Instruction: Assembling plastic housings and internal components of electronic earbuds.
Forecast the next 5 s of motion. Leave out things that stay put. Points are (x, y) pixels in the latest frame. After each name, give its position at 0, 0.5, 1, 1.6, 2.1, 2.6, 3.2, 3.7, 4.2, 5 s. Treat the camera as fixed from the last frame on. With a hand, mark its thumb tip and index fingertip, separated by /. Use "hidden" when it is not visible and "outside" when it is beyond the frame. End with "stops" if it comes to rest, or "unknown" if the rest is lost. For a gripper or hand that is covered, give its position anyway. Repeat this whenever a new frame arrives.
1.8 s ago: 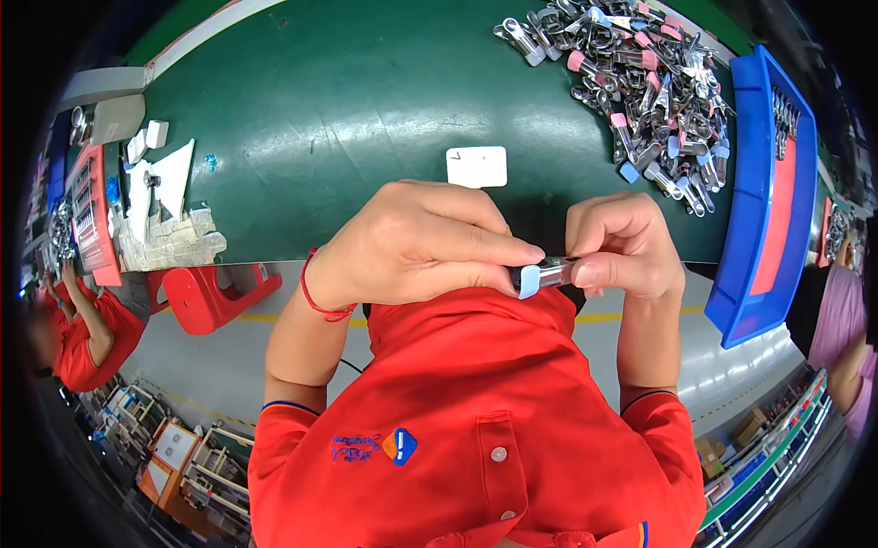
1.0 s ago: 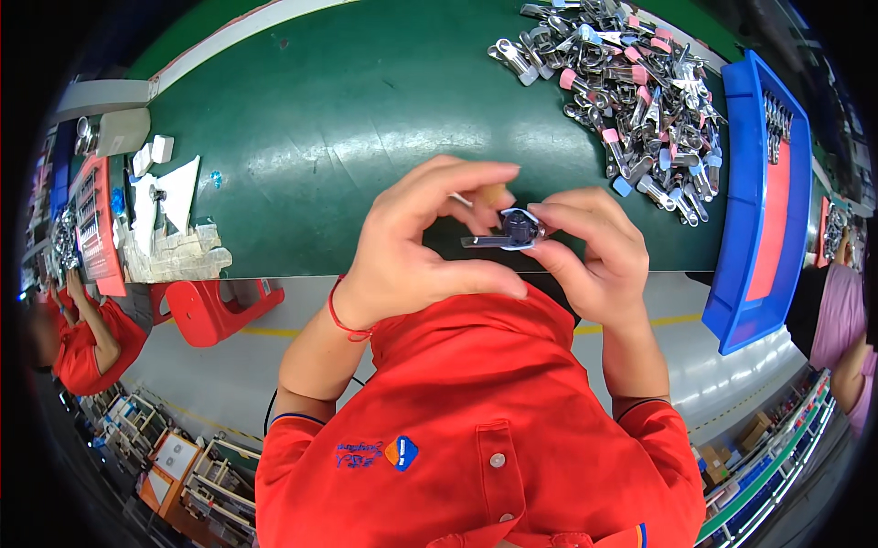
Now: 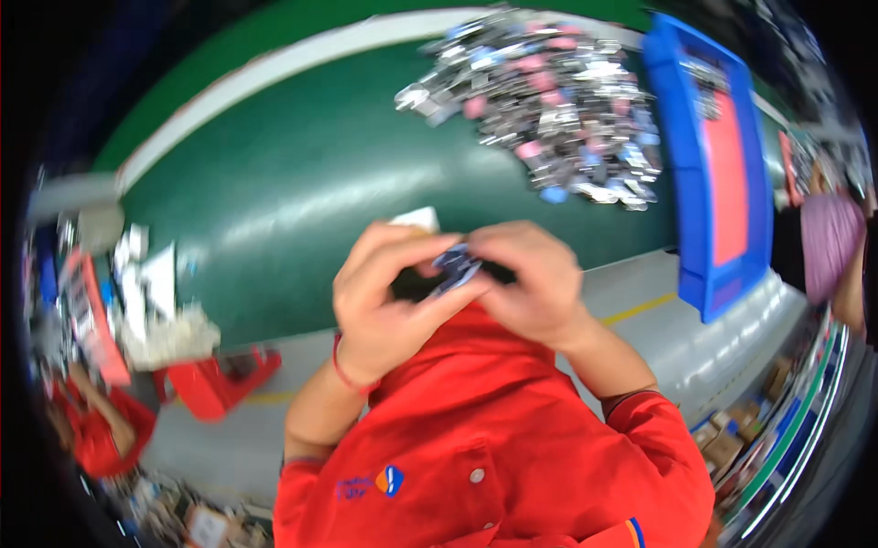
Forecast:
white plastic earbud test case: (416, 219) (416, 219) (416, 219) (416, 219) (416, 219) (393, 194) (403, 211) (418, 225) (409, 212) (381, 212)
metal clip with blue tips: (466, 263) (743, 134) (706, 109) hidden hidden hidden hidden hidden hidden hidden
dark blue earbud: (454, 266) (743, 120) hidden hidden hidden hidden hidden hidden hidden hidden
dark blue earbud: hidden outside outside outside (461, 53) (435, 183) (418, 207) (429, 227) (452, 202) (407, 261)
left hand: (473, 290)/(446, 230) (401, 283)/(405, 261) (412, 279)/(415, 261) (434, 282)/(434, 263) (410, 267)/(391, 230) (409, 217)/(378, 182) (428, 233)/(396, 190) (426, 249)/(406, 202) (424, 235)/(402, 192) (411, 273)/(415, 239)
right hand: (467, 271)/(471, 238) (739, 145)/(736, 140) (708, 119)/(702, 117) (738, 89)/(745, 94) outside (440, 205)/(436, 174) (445, 220)/(437, 187) (463, 235)/(455, 192) (472, 221)/(459, 193) (487, 115)/(478, 81)

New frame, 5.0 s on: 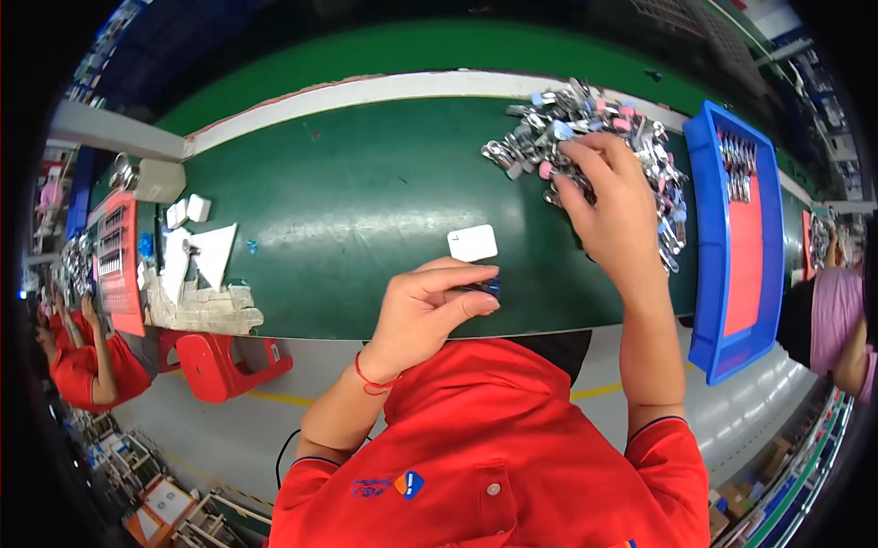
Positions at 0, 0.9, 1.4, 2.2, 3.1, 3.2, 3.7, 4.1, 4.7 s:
dark blue earbud: (488, 286) (500, 255) (471, 236) (492, 247) (510, 311) (511, 313) (516, 337) (514, 333) (512, 313)
metal clip with pink tips: hidden (622, 166) (516, 248) (524, 255) (541, 308) (538, 304) (540, 329) (538, 328) (528, 313)
left hand: (485, 299)/(495, 271) (501, 271)/(511, 244) (458, 247)/(476, 224) (482, 258)/(499, 237) (502, 320)/(515, 292) (499, 323)/(514, 297) (504, 348)/(521, 320) (503, 344)/(519, 316) (514, 343)/(519, 288)
right hand: (571, 181)/(569, 151) (632, 189)/(634, 163) (537, 260)/(536, 219) (547, 272)/(556, 257) (549, 309)/(559, 284) (557, 306)/(558, 292) (562, 323)/(568, 323) (562, 326)/(562, 323) (523, 318)/(519, 290)

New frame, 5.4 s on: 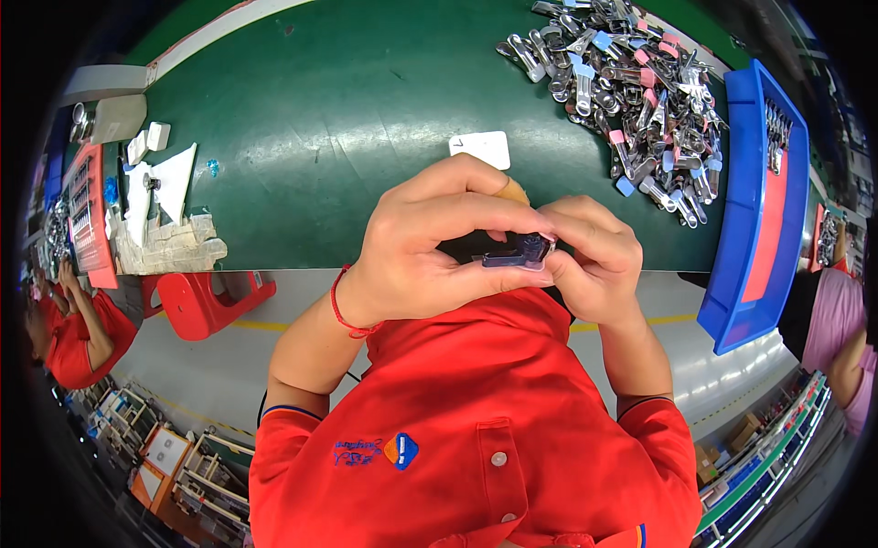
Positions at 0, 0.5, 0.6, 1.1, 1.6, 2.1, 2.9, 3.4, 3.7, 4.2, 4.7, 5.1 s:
white plastic earbud test case: (481, 149) (481, 149) (481, 149) (481, 149) (481, 149) (481, 149) (489, 152) (509, 195) (513, 204) (480, 167) (495, 163) (495, 163)
dark blue earbud: (524, 251) (530, 222) (510, 209) (799, 181) hidden hidden hidden hidden hidden hidden hidden hidden
metal clip with pink tips: (545, 249) (547, 225) (529, 216) (796, 194) (768, 160) hidden hidden hidden hidden hidden hidden hidden
dark blue earbud: hidden hidden hidden outside outside outside (500, 160) (516, 206) (519, 213) (506, 188) (518, 208) (520, 217)
left hand: (533, 276)/(543, 222) (526, 251)/(526, 197) (532, 255)/(525, 196) (523, 264)/(537, 245) (531, 261)/(539, 251) (541, 263)/(547, 254) (485, 185)/(478, 132) (486, 228)/(484, 171) (498, 238)/(499, 177) (467, 200)/(462, 148) (511, 221)/(524, 192) (508, 229)/(527, 204)
right hand: (530, 255)/(529, 219) (529, 249)/(536, 206) (530, 237)/(545, 204) (794, 195)/(793, 189) (769, 171)/(762, 164) outside (524, 175)/(509, 144) (535, 224)/(539, 158) (538, 229)/(538, 169) (522, 205)/(518, 173) (623, 192)/(642, 161) (674, 156)/(692, 124)

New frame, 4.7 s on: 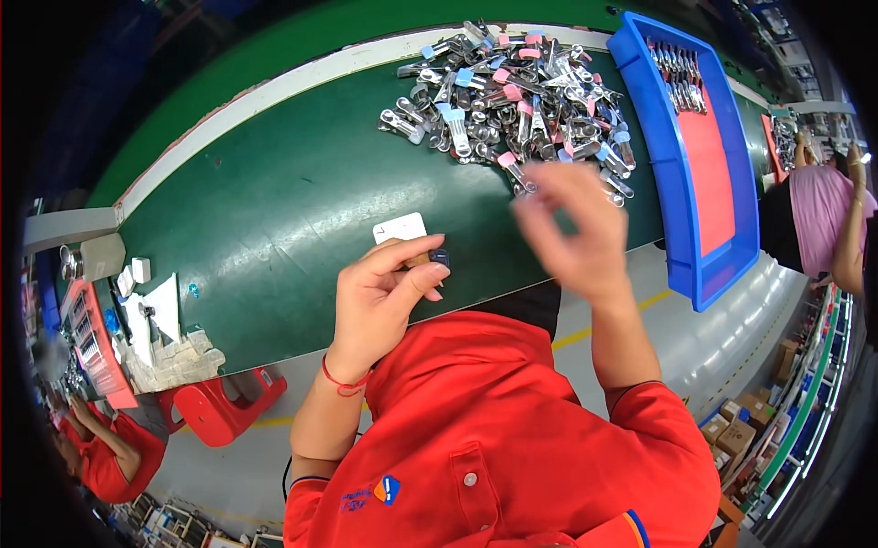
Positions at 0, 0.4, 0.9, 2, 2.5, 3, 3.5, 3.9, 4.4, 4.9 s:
dark blue earbud: (438, 258) (442, 265) (434, 260) (398, 232) (419, 260) (412, 278) (433, 307) (442, 324) stops
metal clip with pink tips: hidden hidden (593, 131) (433, 235) (441, 256) (442, 271) (461, 293) (466, 311) (471, 317) (470, 319)
left hand: (436, 271)/(440, 242) (437, 278)/(447, 251) (433, 278)/(439, 246) (383, 241)/(400, 211) (412, 267)/(427, 249) (414, 287)/(425, 262) (425, 320)/(431, 283) (432, 337)/(441, 299) (437, 346)/(450, 309) (435, 350)/(444, 314)
right hand: (526, 207)/(528, 174) (575, 149)/(580, 110) (594, 154)/(590, 108) (468, 251)/(464, 235) (470, 270)/(471, 257) (472, 286)/(473, 261) (486, 287)/(484, 279) (492, 301)/(503, 297) (498, 306)/(507, 297) (503, 326)/(497, 309)

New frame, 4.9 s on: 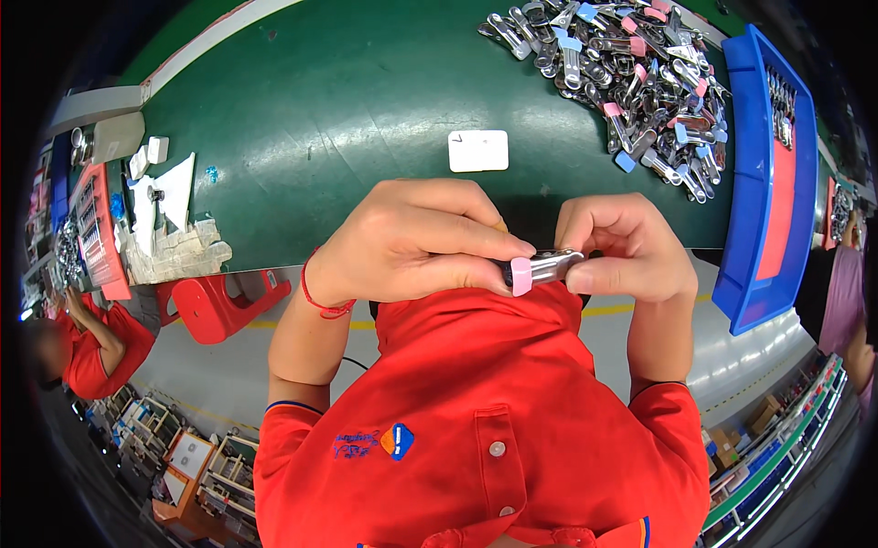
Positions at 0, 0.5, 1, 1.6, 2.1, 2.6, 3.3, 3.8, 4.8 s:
white plastic earbud test case: (479, 151) (479, 151) (479, 151) (479, 151) (479, 151) (479, 151) (475, 149) (495, 160) (481, 157)
dark blue earbud: (506, 273) (525, 223) (531, 239) (580, 212) (804, 149) hidden hidden hidden hidden
metal clip with pink tips: (540, 269) (546, 220) (549, 240) (597, 219) (804, 160) hidden hidden hidden hidden
dark blue earbud: hidden hidden hidden outside outside outside outside (514, 165) (506, 176)
left hand: (491, 293)/(516, 254) (527, 257)/(530, 181) (531, 266)/(539, 208) (557, 261)/(538, 170) (559, 269)/(571, 255) (552, 258)/(560, 248) (456, 173)/(448, 116) (501, 185)/(494, 134) (475, 184)/(471, 132)
right hand: (574, 287)/(570, 265) (530, 241)/(533, 205) (532, 240)/(532, 206) (593, 230)/(619, 203) (799, 151)/(796, 156) (811, 85)/(811, 79) (524, 2)/outside (536, 177)/(528, 139) (527, 192)/(524, 161)

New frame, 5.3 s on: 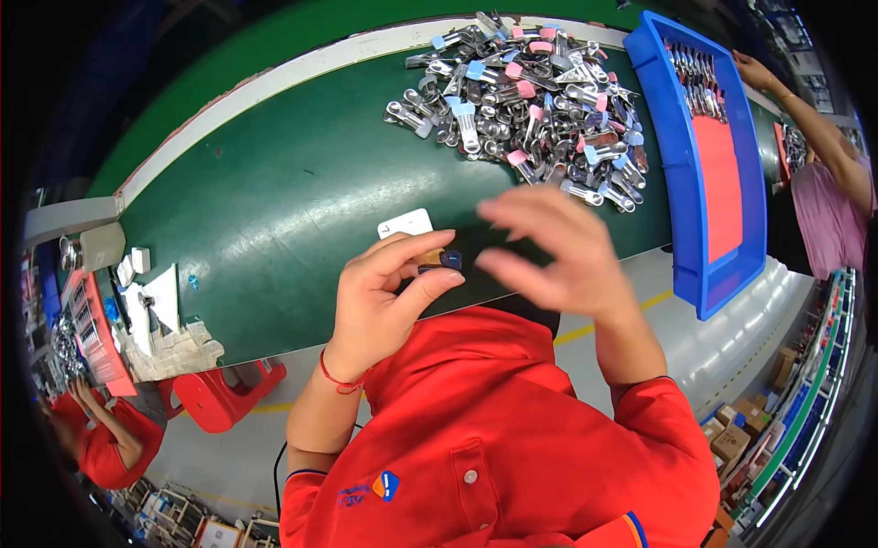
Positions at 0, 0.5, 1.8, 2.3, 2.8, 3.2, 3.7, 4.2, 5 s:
dark blue earbud: (450, 259) (474, 263) (432, 270) (431, 277) (440, 302) (444, 311) (437, 303) (445, 307) (455, 315)
metal clip with pink tips: (524, 169) (492, 235) (449, 269) (459, 277) (464, 290) (466, 299) (465, 294) (470, 293) (476, 302)
left hand: (450, 282)/(449, 238) (466, 280)/(469, 239) (422, 283)/(439, 257) (431, 294)/(441, 265) (430, 315)/(442, 280) (434, 325)/(445, 287) (432, 322)/(439, 283) (434, 321)/(442, 284) (442, 332)/(452, 293)
right hand: (499, 243)/(492, 215) (517, 237)/(497, 224) (485, 281)/(488, 270) (483, 306)/(489, 269) (495, 284)/(491, 279) (495, 286)/(497, 286) (502, 303)/(489, 283) (507, 287)/(491, 263) (503, 290)/(509, 289)

